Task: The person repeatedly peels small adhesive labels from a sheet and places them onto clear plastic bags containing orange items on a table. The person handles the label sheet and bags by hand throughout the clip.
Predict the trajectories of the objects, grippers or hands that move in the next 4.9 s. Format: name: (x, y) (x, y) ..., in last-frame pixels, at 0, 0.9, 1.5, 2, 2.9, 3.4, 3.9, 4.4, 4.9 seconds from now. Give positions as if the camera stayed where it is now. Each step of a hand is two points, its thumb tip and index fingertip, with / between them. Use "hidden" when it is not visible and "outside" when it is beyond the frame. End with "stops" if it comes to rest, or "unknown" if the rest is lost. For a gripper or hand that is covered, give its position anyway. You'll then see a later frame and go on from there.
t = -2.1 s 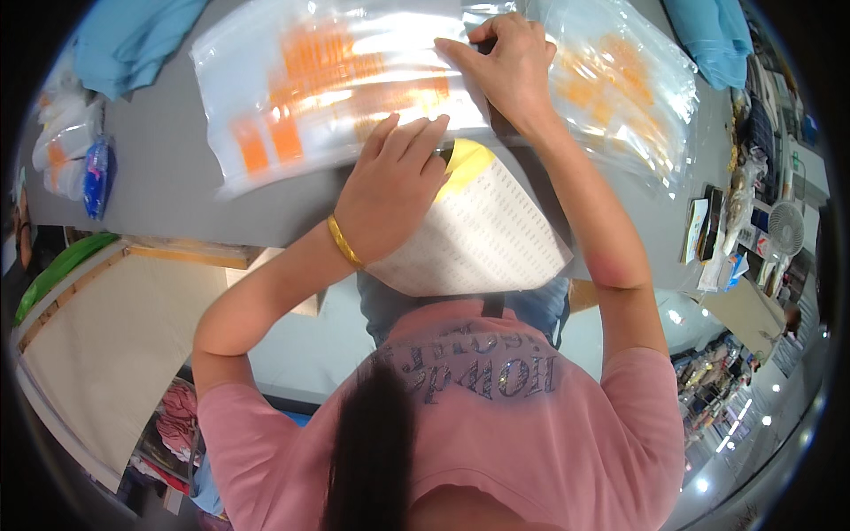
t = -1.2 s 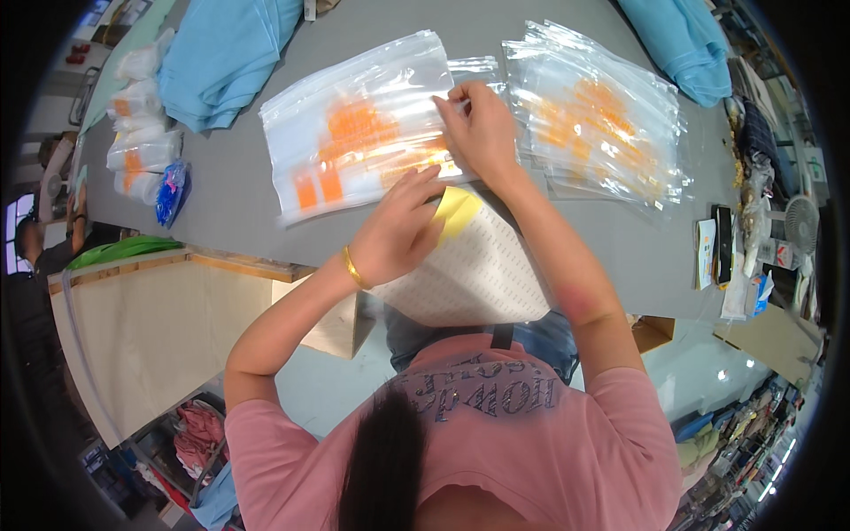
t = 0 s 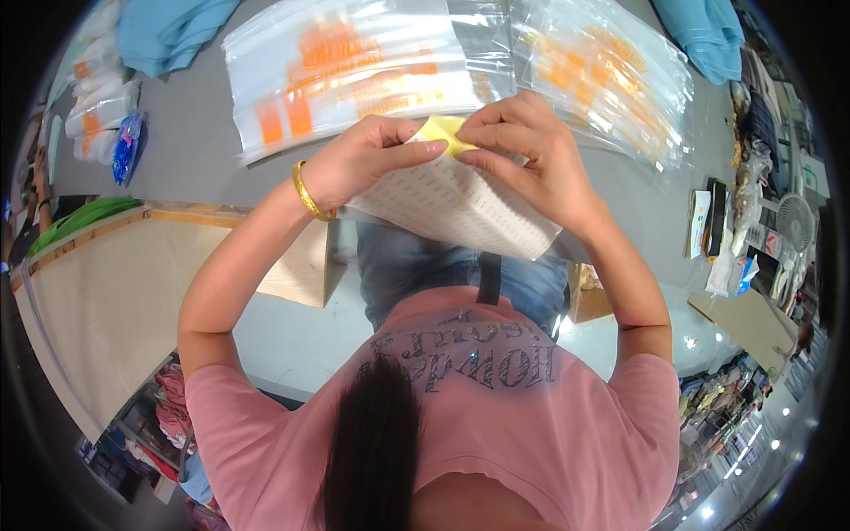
small white adhesive label: hidden (448, 91) (462, 76) (456, 93) (467, 72) (470, 77) (473, 82) (459, 96) hidden
left hand: (441, 150)/(443, 168) (429, 171)/(410, 166) (426, 177)/(414, 165) (425, 184)/(423, 162) (428, 176)/(410, 168) (424, 171)/(401, 168) (426, 167)/(413, 161) (432, 161)/(414, 158) (434, 161)/(424, 155)
right hand: (473, 162)/(472, 142) (455, 85)/(464, 88) (470, 71)/(473, 73) (467, 87)/(469, 90) (465, 76)/(490, 38) (479, 66)/(488, 35) (481, 77)/(485, 75) (465, 95)/(470, 102) (456, 49)/(484, 59)

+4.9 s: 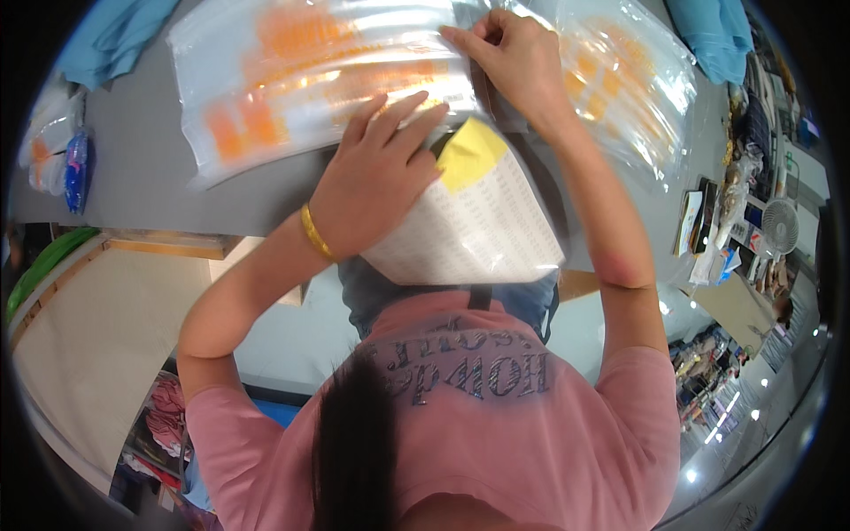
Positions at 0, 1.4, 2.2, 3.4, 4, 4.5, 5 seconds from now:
white label sheet with yellow backing: (470, 218) (461, 258) (453, 243) (455, 264) (468, 216) (469, 223) (471, 226)
clear plastic bag with orange print: (332, 77) (614, 90) stops
small white adhesive label: hidden hidden hidden hidden (496, 82) (474, 85) (467, 99)
left hand: (428, 171)/(415, 163) (449, 220)/(452, 208) (442, 213)/(440, 207) (450, 209)/(468, 214) (410, 175)/(404, 166) (413, 183)/(401, 184) (418, 184)/(409, 180)
right hand: (455, 35)/(485, 48) (471, 209)/(475, 192) (451, 191)/(458, 179) (468, 227)/(473, 216) (508, 83)/(544, 37) (481, 92)/(510, 40) (483, 96)/(524, 54)

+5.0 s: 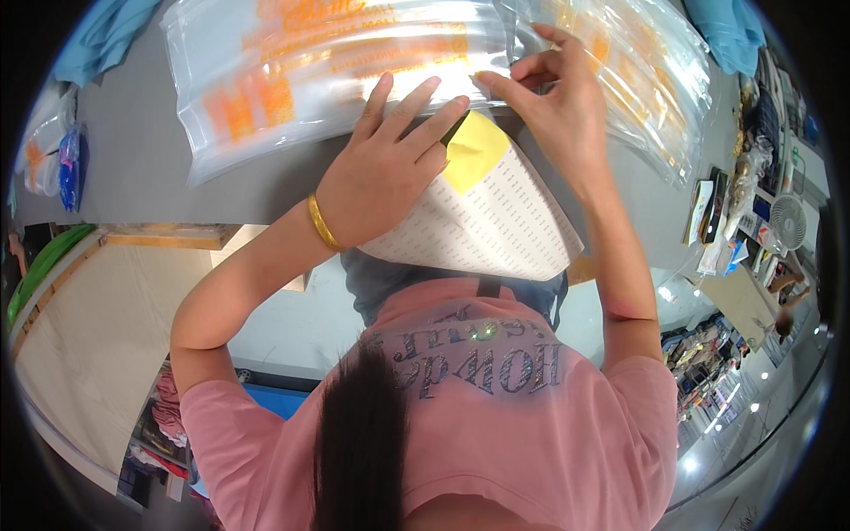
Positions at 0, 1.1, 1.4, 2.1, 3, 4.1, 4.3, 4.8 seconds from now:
white label sheet with yellow backing: (481, 210) (491, 208) (494, 207) (483, 210) (508, 182) (484, 205) stops
clear plastic bag with orange print: (335, 66) (335, 66) (335, 66) (340, 53) (632, 70) stops
small white adhesive label: hidden hidden hidden hidden hidden (491, 63) (468, 72) (463, 75)
left hand: (425, 165)/(416, 162) (436, 156)/(430, 147) (438, 152)/(434, 141) (433, 156)/(420, 153) (465, 133)/(455, 147) (426, 137)/(420, 133) (418, 148)/(411, 146) (424, 144)/(421, 138)
right hand: (494, 74)/(536, 31) (492, 69)/(494, 78) (489, 71)/(494, 83) (488, 10)/(506, 21) (600, 108)/(623, 60) (512, 64)/(510, 63) (483, 72)/(485, 71) (477, 61)/(510, 47)

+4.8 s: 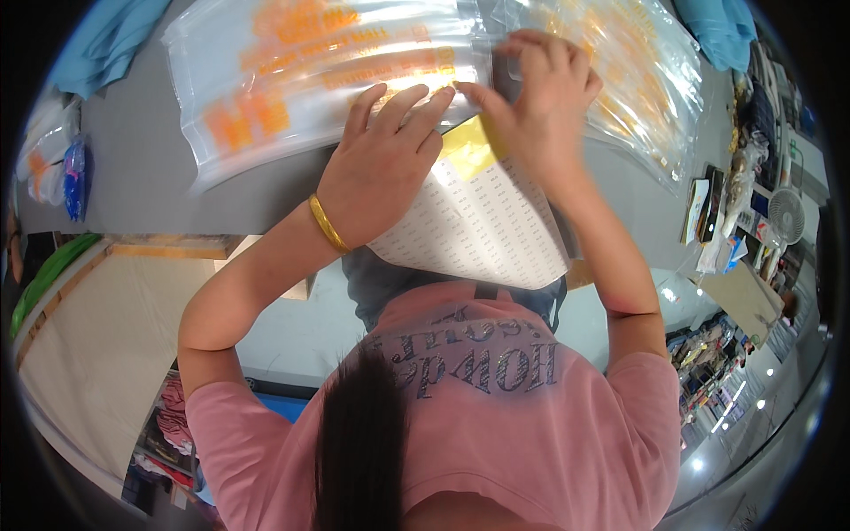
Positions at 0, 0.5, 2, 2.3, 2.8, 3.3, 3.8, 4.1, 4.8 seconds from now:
white label sheet with yellow backing: (473, 215) (479, 239) (497, 211) (460, 208) (484, 214) (493, 214) (480, 221) (493, 220) (453, 230)
clear plastic bag with orange print: (327, 77) (337, 65) (638, 84) (638, 84) (638, 84) (638, 84) hidden hidden hidden
clear plastic bag with orange print: hidden hidden (335, 72) (335, 72) (335, 72) (335, 72) (607, 71) (614, 70) (614, 70)
small white adhesive label: hidden hidden (629, 115) (535, 82) (472, 82) hidden hidden hidden hidden
left hand: (420, 155)/(416, 149) (425, 202)/(423, 194) (455, 140)/(445, 138) (383, 168)/(371, 170) (437, 164)/(421, 162) (444, 159)/(437, 152) (419, 221)/(431, 190) (443, 193)/(464, 164) (436, 173)/(446, 181)
right hand: (468, 72)/(500, 57) (486, 13)/(491, 2) (636, 131)/(631, 124) (556, 87)/(551, 84) (488, 83)/(490, 81) (493, 32)/(517, 22) (675, 26)/(671, 25) (562, 150)/(564, 125) (472, 208)/(472, 195)

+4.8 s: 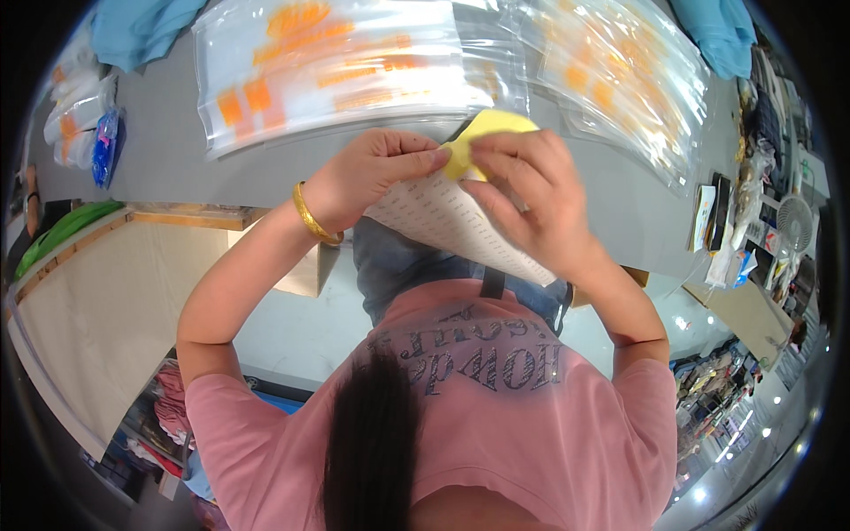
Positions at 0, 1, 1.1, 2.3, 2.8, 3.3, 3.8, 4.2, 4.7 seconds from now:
white label sheet with yellow backing: (457, 210) (456, 216) (457, 216) (446, 216) (464, 209) (466, 192) (475, 198) (475, 193) (463, 207)
clear plastic bag with orange print: (348, 64) (348, 64) (348, 64) (592, 61) (624, 76) stops
clear plastic bag with orange print: hidden hidden hidden (354, 63) (354, 63) (354, 63) (354, 63) (345, 68) (403, 41)
small white adhesive label: hidden hidden hidden hidden hidden (529, 67) (447, 75) hidden hidden
left hand: (442, 156)/(453, 167) (419, 154)/(408, 153) (419, 151)/(410, 149) (391, 213)/(404, 195) (438, 149)/(452, 168) (413, 137)/(401, 134) (425, 146)/(411, 144) (427, 147)/(422, 141) (413, 184)/(429, 177)
right hand: (475, 189)/(475, 174) (454, 78)/(461, 81) (450, 82)/(454, 80) (645, 12)/(626, 9) (496, 172)/(493, 152) (539, 70)/(534, 69) (454, 77)/(467, 77) (455, 39)/(484, 41) outside

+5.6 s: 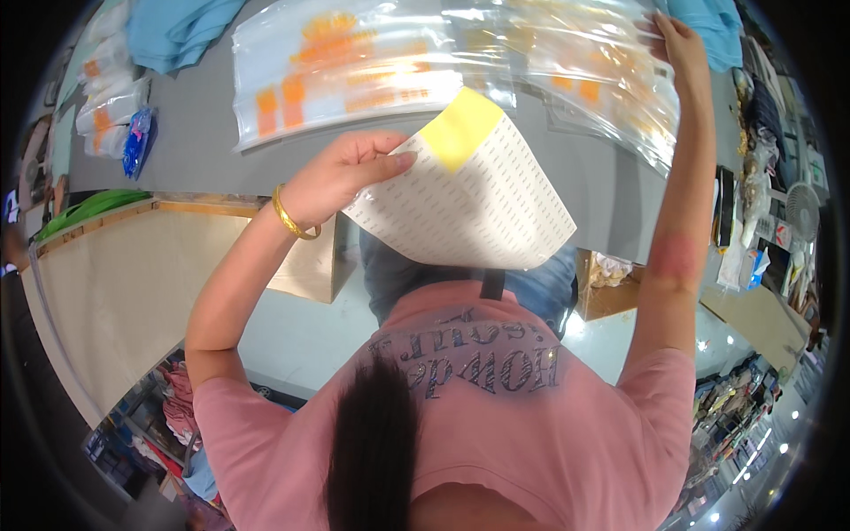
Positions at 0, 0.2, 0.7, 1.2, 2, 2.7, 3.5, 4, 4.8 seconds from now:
white label sheet with yellow backing: (462, 191) (482, 185) (455, 211) (469, 175) (465, 179) (478, 187) (461, 170) (477, 171) (460, 191)
clear plastic bag with orange print: (579, 64) (611, 72) (611, 72) (611, 72) (611, 72) (611, 72) (611, 72) hidden hidden
clear plastic bag with orange print: (364, 66) (364, 66) (364, 66) (364, 66) (348, 75) (394, 36) (366, 11) (587, 50) (599, 50)
left hand: (411, 159)/(435, 156) (439, 152)/(461, 151) (437, 155)/(458, 155) (418, 129)/(406, 124) (416, 134)/(412, 126) (436, 173)/(426, 190) (399, 134)/(385, 137) (427, 126)/(437, 140) (407, 124)/(406, 133)
right hand: (651, 0)/(650, 3) (570, 84)/(575, 61) (473, 177)/(461, 152) (479, 66)/(483, 74) (441, 52)/(471, 53) (501, 14)/(501, 16) outside (639, 76)/(651, 59) (604, 85)/(617, 46)

